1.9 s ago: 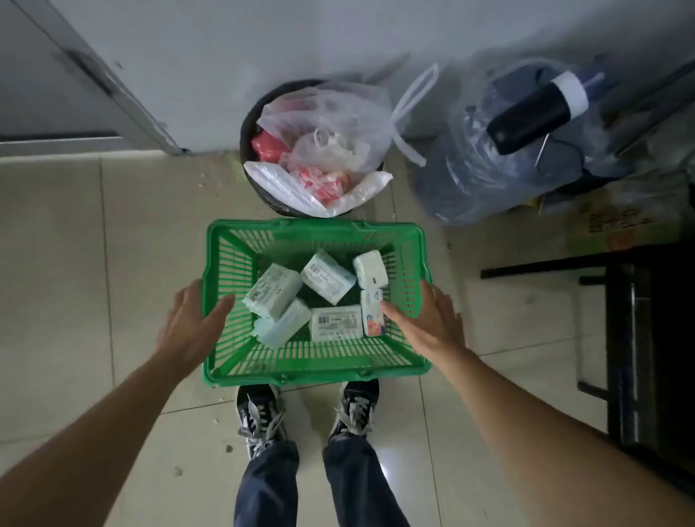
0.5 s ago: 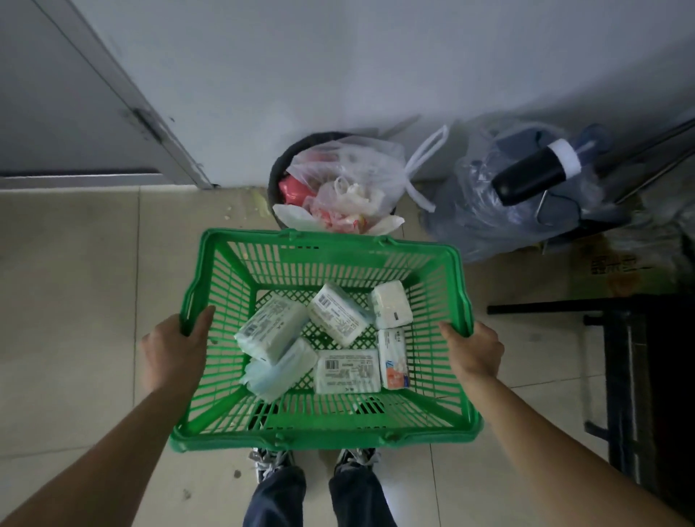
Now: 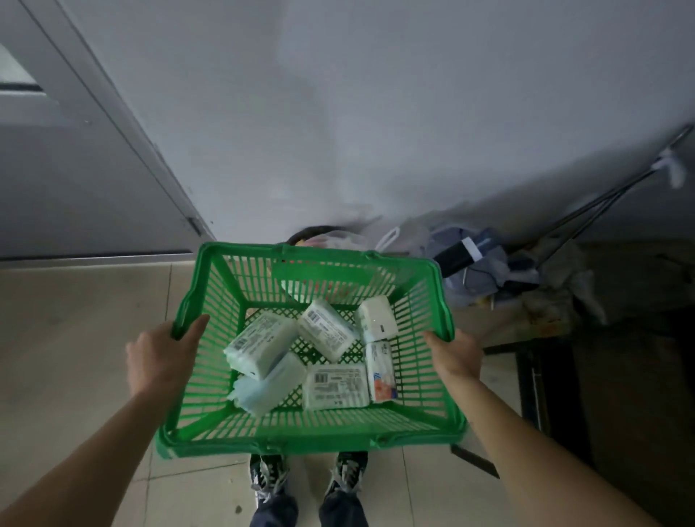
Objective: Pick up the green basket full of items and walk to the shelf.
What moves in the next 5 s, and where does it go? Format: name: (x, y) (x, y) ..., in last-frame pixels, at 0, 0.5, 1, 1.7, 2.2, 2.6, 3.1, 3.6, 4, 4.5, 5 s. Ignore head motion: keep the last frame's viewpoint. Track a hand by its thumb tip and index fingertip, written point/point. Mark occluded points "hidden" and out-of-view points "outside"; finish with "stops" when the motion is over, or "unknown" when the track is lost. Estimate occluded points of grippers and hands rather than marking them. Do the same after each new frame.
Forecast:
green plastic shopping basket: (315, 348) (387, 146) hidden hidden hidden hidden hidden hidden hidden hidden hidden
left hand: (204, 313)/(184, 355) outside/(33, 53) unknown
right hand: (425, 329)/(432, 340) (605, 163)/(631, 189) unknown

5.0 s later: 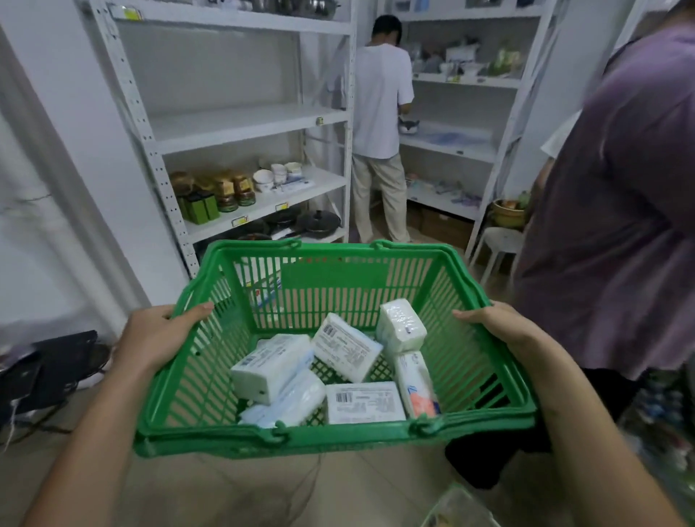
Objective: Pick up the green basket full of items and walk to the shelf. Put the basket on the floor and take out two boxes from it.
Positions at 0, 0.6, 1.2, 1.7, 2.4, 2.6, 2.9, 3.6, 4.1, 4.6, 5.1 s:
green plastic shopping basket: (335, 348) (360, 233) (339, 186) (349, 170) (340, 149) (338, 147) (340, 156) (324, 231) (320, 266) stops
left hand: (214, 300)/(197, 333) (271, 229)/(253, 253) (269, 200)/(257, 214) (290, 185)/(281, 201) (288, 172)/(285, 185) (288, 170)/(289, 179) (293, 184)/(296, 191) (292, 255)/(295, 262) (292, 285)/(292, 293) (288, 288)/(289, 296) (305, 289)/(298, 291)
right hand: (450, 318)/(456, 320) (435, 244)/(438, 247) (399, 210)/(401, 212) (397, 196)/(398, 198) (372, 171)/(374, 171) (366, 169)/(368, 170) (360, 175)/(361, 178) (345, 238)/(348, 238) (338, 266)/(340, 265) (334, 268)/(337, 267) (329, 283)/(330, 282)

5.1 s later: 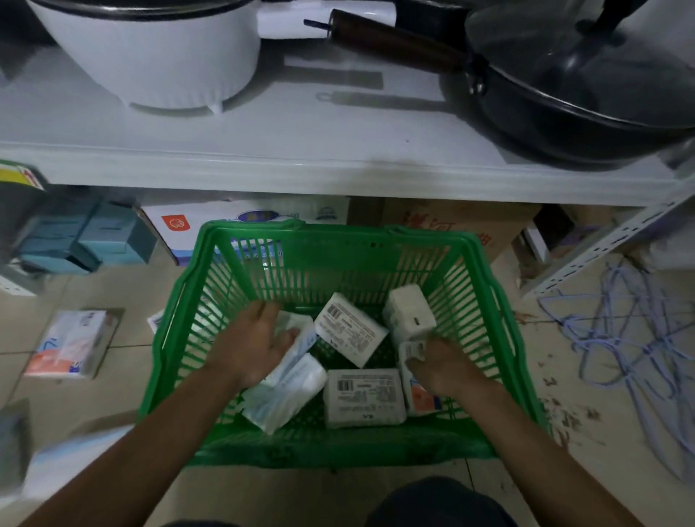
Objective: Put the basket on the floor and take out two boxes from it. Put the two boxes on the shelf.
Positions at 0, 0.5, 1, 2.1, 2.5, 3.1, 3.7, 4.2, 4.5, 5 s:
white tissue pack with blue trim: (285, 339) (281, 351) (287, 352) (272, 328) (57, 92) hidden hidden hidden hidden hidden
orange and white tissue pack: (418, 379) (406, 381) (406, 386) (407, 311) (434, 34) hidden hidden hidden hidden hidden
left hand: (293, 328)/(278, 306) (301, 345)/(272, 356) (288, 354)/(269, 336) (287, 348)/(268, 310) (202, 253)/(184, 213) unknown
right hand: (408, 358)/(421, 348) (411, 372)/(411, 364) (403, 365)/(408, 361) (397, 282)/(383, 299) (397, 122)/(378, 149) unknown

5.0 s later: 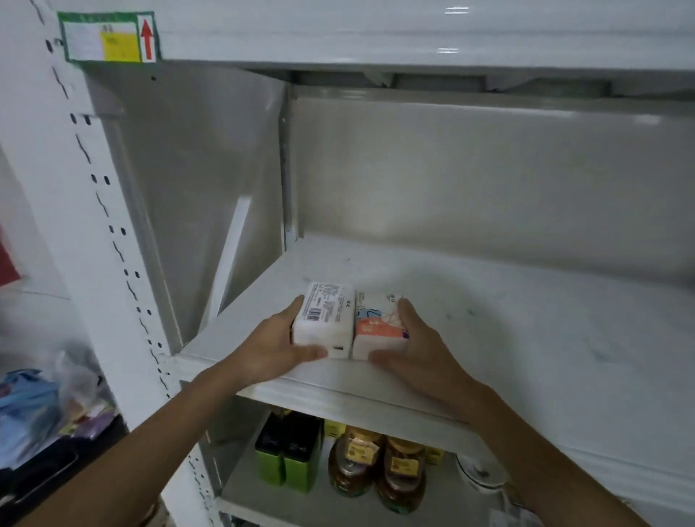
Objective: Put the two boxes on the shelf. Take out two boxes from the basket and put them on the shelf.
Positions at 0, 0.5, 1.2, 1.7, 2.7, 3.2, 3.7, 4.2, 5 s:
white tissue pack with blue trim: (325, 318) (327, 273) (326, 262) stops
orange and white tissue pack: (380, 325) (367, 279) (366, 268) stops
left hand: (326, 354)/(322, 305) (323, 299)/(322, 265) (333, 309)/(309, 273) outside outside outside outside outside outside
right hand: (369, 355)/(392, 304) (357, 301)/(382, 266) (390, 326)/(418, 290) outside outside outside outside outside outside

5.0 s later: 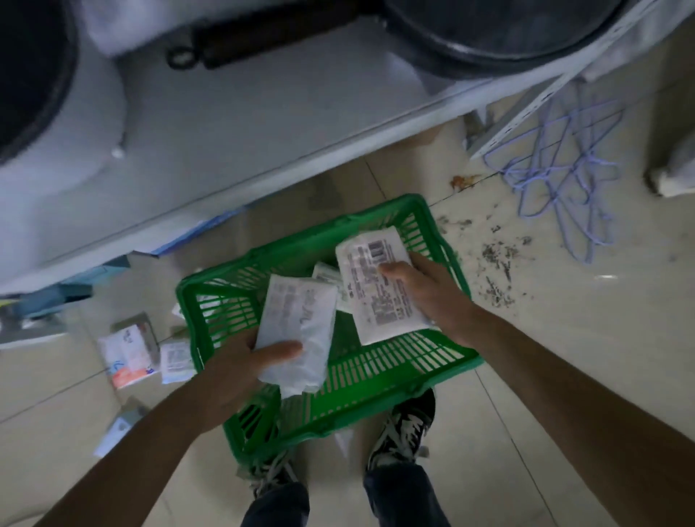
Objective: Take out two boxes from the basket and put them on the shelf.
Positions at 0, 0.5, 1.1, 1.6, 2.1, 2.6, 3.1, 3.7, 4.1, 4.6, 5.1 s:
pale blue tissue pack: (296, 331) (66, 266) hidden hidden hidden hidden hidden hidden hidden hidden hidden
cream tissue pack with barcode: (381, 285) (430, 49) hidden hidden hidden hidden hidden hidden hidden hidden hidden
left hand: (305, 356)/(300, 334) (61, 351)/(146, 273) unknown
right hand: (380, 272)/(376, 264) outside/(398, 22) unknown

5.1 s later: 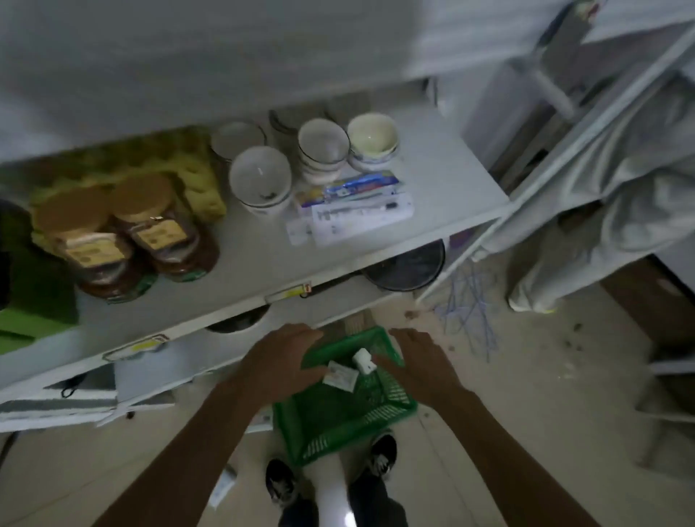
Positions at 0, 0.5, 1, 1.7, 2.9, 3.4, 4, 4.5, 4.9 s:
white tissue pack with barcode: (340, 376) (340, 376) (340, 376) (344, 375) (321, 387) (321, 371) (242, 379) outside hidden
white tissue pack with black end mark: (365, 361) (365, 361) (365, 361) (361, 363) (347, 382) (357, 366) (319, 356) (27, 331) hidden
left hand: (329, 368)/(319, 329) (344, 390)/(333, 377) (342, 368)/(334, 385) (344, 362)/(349, 370) (327, 374)/(324, 382) (331, 352)/(323, 368) (260, 341)/(267, 352) outside unknown
right hand: (373, 355)/(390, 332) (380, 379)/(391, 371) (377, 363)/(378, 379) (370, 362)/(362, 368) (343, 393)/(341, 379) (351, 382)/(352, 363) (311, 375)/(310, 339) (10, 398)/(37, 268) unknown

